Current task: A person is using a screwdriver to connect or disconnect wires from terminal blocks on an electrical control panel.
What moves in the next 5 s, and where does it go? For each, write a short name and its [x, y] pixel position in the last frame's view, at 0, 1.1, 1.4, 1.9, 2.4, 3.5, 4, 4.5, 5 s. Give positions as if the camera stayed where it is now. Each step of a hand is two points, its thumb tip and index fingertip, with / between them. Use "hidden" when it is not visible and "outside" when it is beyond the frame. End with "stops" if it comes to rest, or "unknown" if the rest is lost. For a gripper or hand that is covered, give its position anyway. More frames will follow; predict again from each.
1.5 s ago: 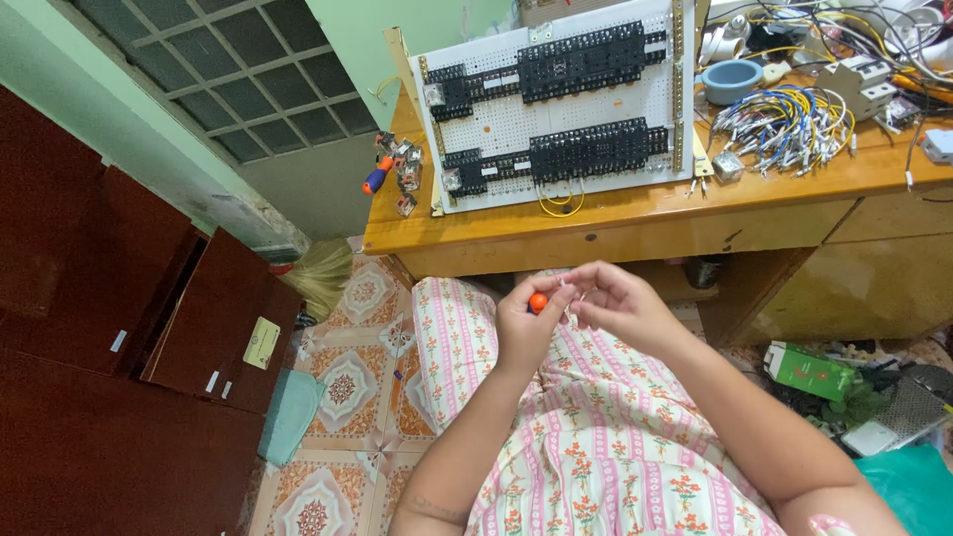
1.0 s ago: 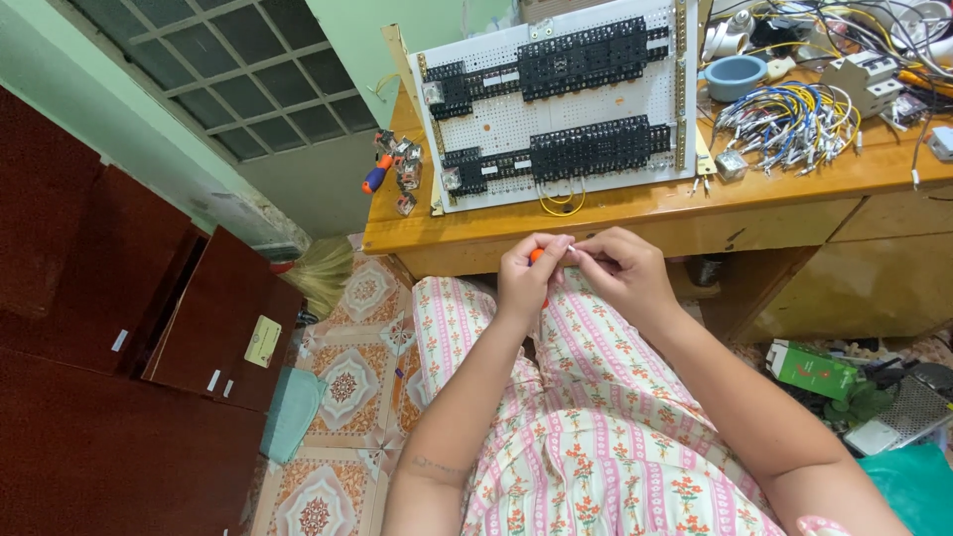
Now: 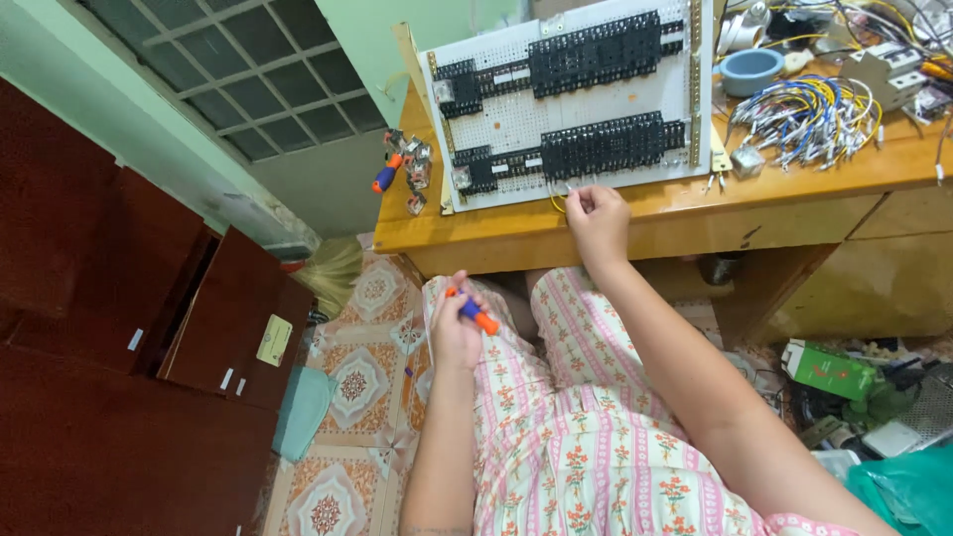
orange and blue screwdriver: [476, 314] [456, 347] [457, 347] [457, 351] [458, 350] [457, 348] [457, 351] [471, 343] [461, 269]
left hand: [465, 296]/[463, 271] [440, 317]/[450, 306] [441, 316]/[450, 305] [441, 319]/[451, 308] [443, 319]/[453, 308] [444, 317]/[452, 306] [443, 321]/[453, 311] [451, 315]/[464, 307] [451, 267]/[441, 255]
right hand: [571, 197]/[572, 206] [566, 188]/[569, 196] [563, 187]/[568, 196] [562, 187]/[566, 196] stops

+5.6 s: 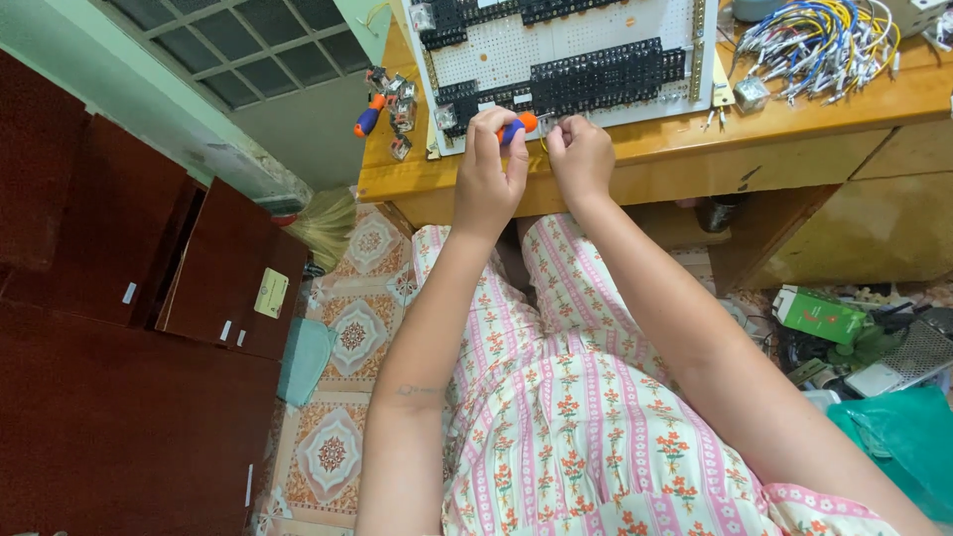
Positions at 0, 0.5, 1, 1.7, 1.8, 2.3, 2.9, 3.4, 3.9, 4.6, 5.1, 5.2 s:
orange and blue screwdriver: [517, 128] [552, 133] [553, 126] [554, 117] [555, 120] [549, 114] stops
left hand: [521, 133]/[513, 114] [560, 152]/[563, 141] [560, 131]/[559, 80] [557, 129]/[561, 55] [554, 125]/[559, 71] [551, 112]/[535, 68] [550, 120]/[536, 77] [549, 121]/[535, 79] [548, 136]/[542, 84] [545, 129]/[537, 75] stops

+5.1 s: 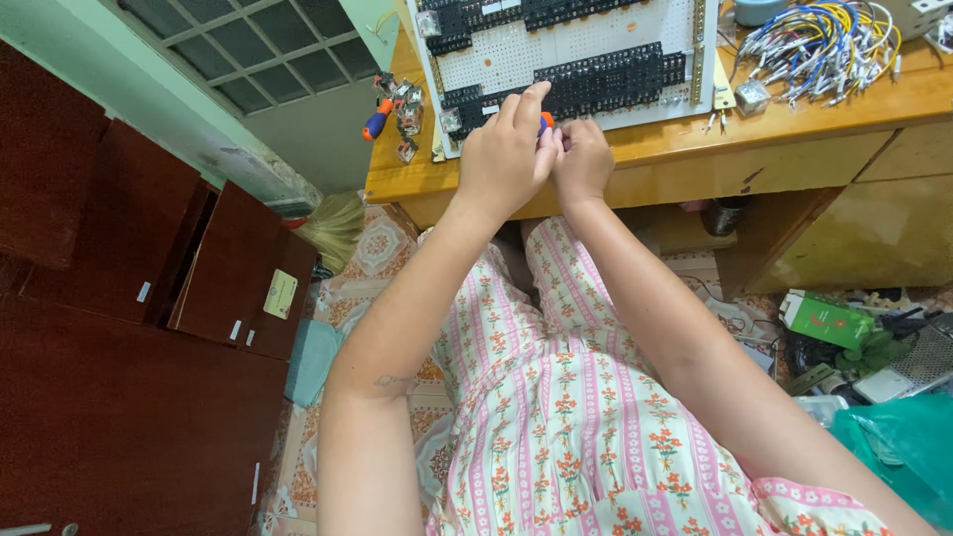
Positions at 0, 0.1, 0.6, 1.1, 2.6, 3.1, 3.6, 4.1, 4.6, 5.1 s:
orange and blue screwdriver: [545, 122] [546, 122] [546, 120] [549, 117] [584, 151] hidden hidden hidden [506, 269] [578, 325]
left hand: [548, 134]/[539, 80] [548, 134]/[540, 80] [553, 125]/[542, 84] [553, 113]/[544, 69] [563, 136]/[569, 76] [505, 255]/[504, 236] [525, 332]/[515, 305] [515, 293]/[510, 297] [498, 258]/[496, 257] [595, 343]/[598, 292]
right hand: [558, 135]/[560, 139] [559, 134]/[559, 139] [557, 130]/[560, 139] [557, 123]/[566, 141] [561, 116]/[551, 130] [561, 115]/[570, 118] [557, 138]/[566, 141] [554, 136]/[565, 135] [563, 141]/[561, 133] [563, 132]/[569, 129]

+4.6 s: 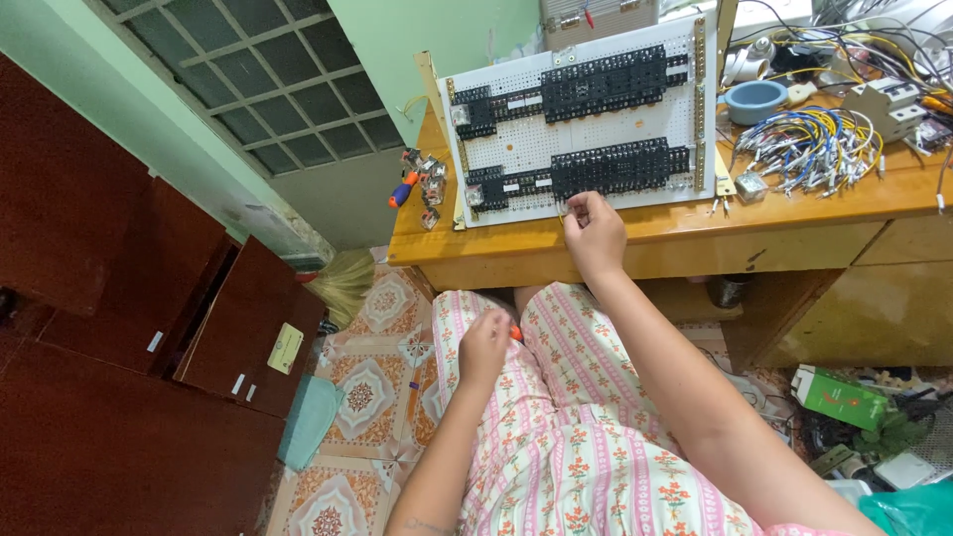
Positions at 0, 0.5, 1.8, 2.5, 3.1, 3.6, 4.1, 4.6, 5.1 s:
orange and blue screwdriver: [515, 332] [586, 391] [560, 207] hidden hidden hidden hidden [560, 233] [552, 226]
left hand: [508, 321]/[506, 319] [602, 411]/[604, 360] [573, 211]/[581, 202] [575, 212]/[588, 175] [581, 204]/[583, 170] [572, 208]/[591, 181] [575, 214]/[576, 201] [578, 232]/[567, 224] [566, 220]/[554, 216]
right hand: [571, 217]/[570, 210] [571, 209]/[577, 207] [573, 204]/[579, 211] [577, 202]/[577, 211] [583, 207]/[576, 209] [568, 207]/[575, 211] [596, 224]/[590, 216] [609, 211]/[615, 201] [605, 208]/[610, 199]

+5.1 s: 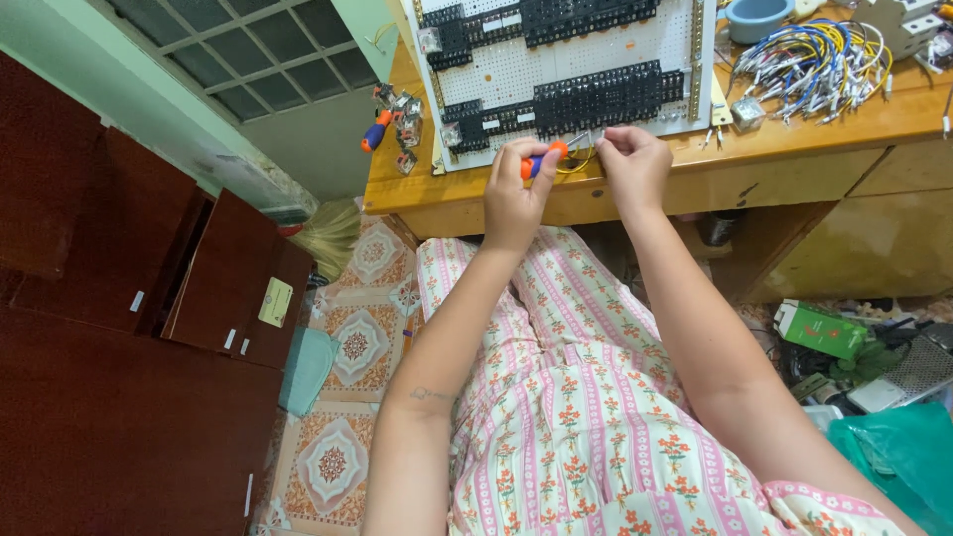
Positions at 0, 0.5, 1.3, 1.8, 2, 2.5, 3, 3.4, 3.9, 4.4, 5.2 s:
orange and blue screwdriver: [542, 161] [565, 152] hidden hidden hidden hidden hidden hidden hidden hidden hidden
left hand: [557, 153]/[544, 150] [590, 146]/[578, 138] [602, 117]/[595, 81] [606, 126]/[633, 82] [609, 141]/[644, 85] [618, 124]/[628, 61] [612, 113]/[596, 57] [602, 112]/[597, 59] [605, 141]/[614, 52] [615, 129]/[612, 58] [611, 141]/[636, 73]
right hand: [598, 143]/[604, 132] [594, 149]/[597, 139] [601, 134]/[599, 144] [598, 144]/[598, 158] [599, 145]/[600, 160] [601, 141]/[598, 150] [597, 140]/[602, 147] [596, 132]/[596, 146] [599, 140]/[599, 138] [600, 137]/[597, 136] [602, 139]/[603, 131]

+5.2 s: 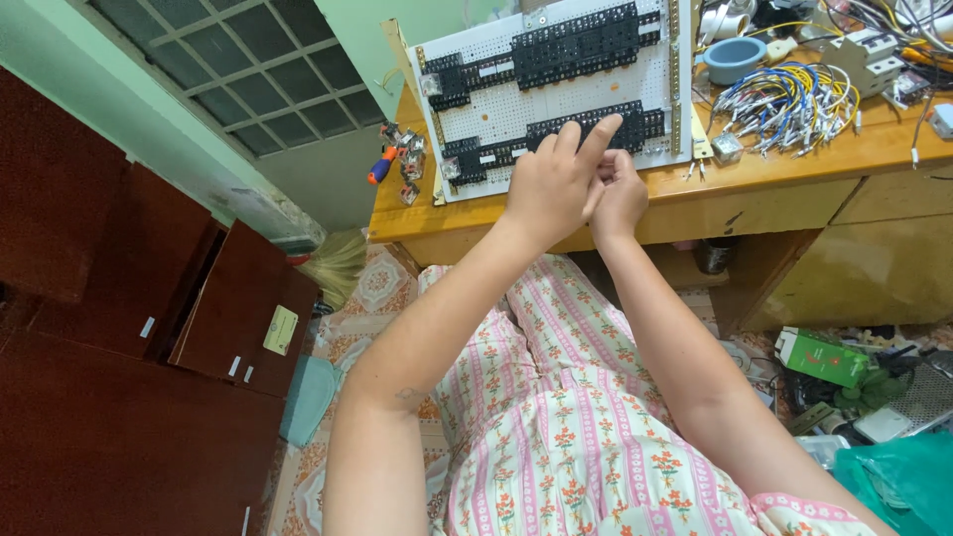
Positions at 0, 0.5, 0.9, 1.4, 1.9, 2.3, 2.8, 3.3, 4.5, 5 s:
left hand: [596, 173]/[614, 112] [583, 169]/[621, 125] [587, 162]/[622, 124] [594, 170]/[615, 118] [605, 162]/[612, 128] [595, 160]/[623, 125] [604, 170]/[635, 111] [586, 153]/[619, 125] [524, 339]/[532, 321] [523, 338]/[530, 321]
right hand: [591, 170]/[591, 163] [588, 171]/[591, 171] [586, 169]/[590, 172] [591, 171]/[589, 174] [587, 175]/[592, 174] [583, 173]/[588, 172] [580, 173]/[585, 172] [583, 171]/[586, 176] [578, 187]/[583, 177] [698, 132]/[700, 126]

